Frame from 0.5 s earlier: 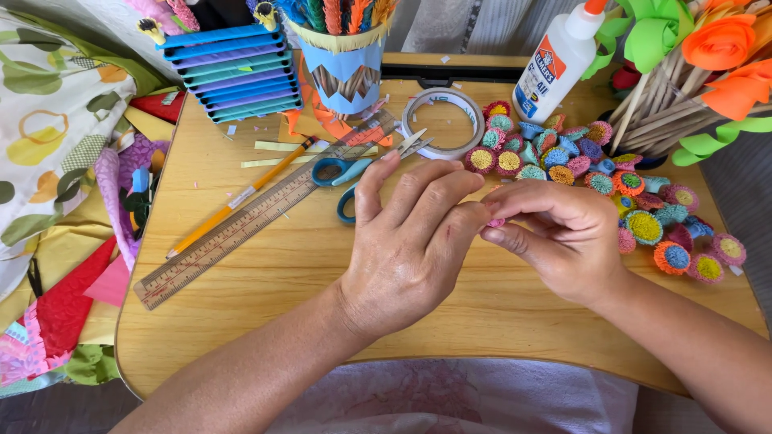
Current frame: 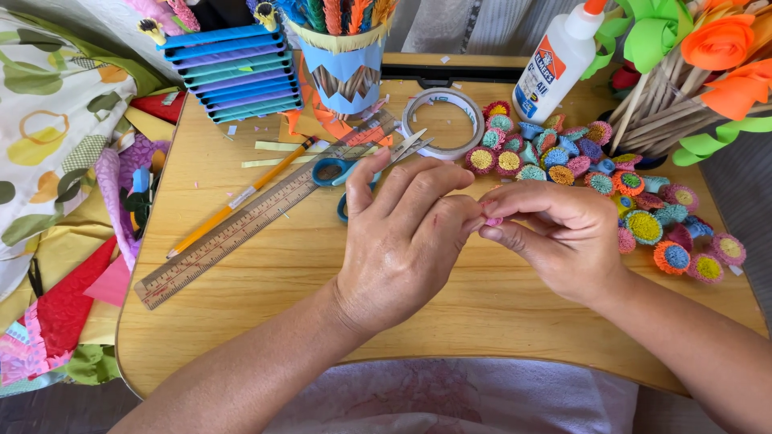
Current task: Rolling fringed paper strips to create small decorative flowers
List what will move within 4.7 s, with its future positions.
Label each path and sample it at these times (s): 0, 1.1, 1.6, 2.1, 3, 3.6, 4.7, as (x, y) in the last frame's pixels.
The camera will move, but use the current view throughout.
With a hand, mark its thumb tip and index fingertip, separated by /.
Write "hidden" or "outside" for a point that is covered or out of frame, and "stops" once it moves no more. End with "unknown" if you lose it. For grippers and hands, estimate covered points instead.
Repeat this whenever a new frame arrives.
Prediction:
pink fringed paper roll: (493, 221) (489, 223) (486, 220) (485, 222) (474, 226) (478, 223) (477, 220)
left hand: (473, 201)/(469, 214) (466, 203)/(468, 215) (467, 206)/(469, 214) (472, 208)/(467, 217) (459, 221)/(476, 213) (463, 221)/(474, 222) (462, 221)/(459, 229)
right hand: (486, 229)/(490, 215) (481, 233)/(489, 219) (477, 226)/(487, 220) (470, 240)/(490, 220) (477, 225)/(481, 218) (482, 228)/(485, 216) (471, 227)/(479, 223)

